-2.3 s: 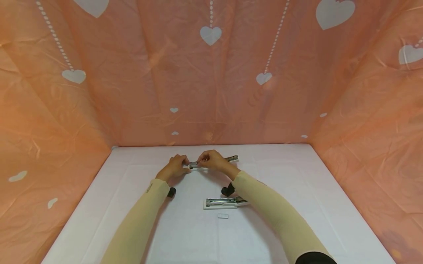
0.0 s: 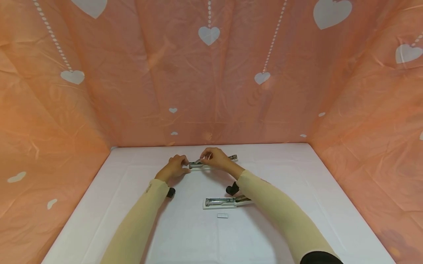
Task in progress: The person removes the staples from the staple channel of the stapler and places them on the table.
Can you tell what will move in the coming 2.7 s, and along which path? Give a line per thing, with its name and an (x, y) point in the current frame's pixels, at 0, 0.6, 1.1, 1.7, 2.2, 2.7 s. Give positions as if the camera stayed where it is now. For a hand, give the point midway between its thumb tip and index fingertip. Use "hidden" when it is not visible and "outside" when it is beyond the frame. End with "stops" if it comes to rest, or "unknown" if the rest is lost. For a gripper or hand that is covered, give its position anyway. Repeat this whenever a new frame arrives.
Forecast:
silver strip of staples: (199, 161) (201, 165) (201, 171) (203, 175) stops
right hand: (198, 161) (201, 165) (200, 170) (202, 174) (207, 175) (207, 177)

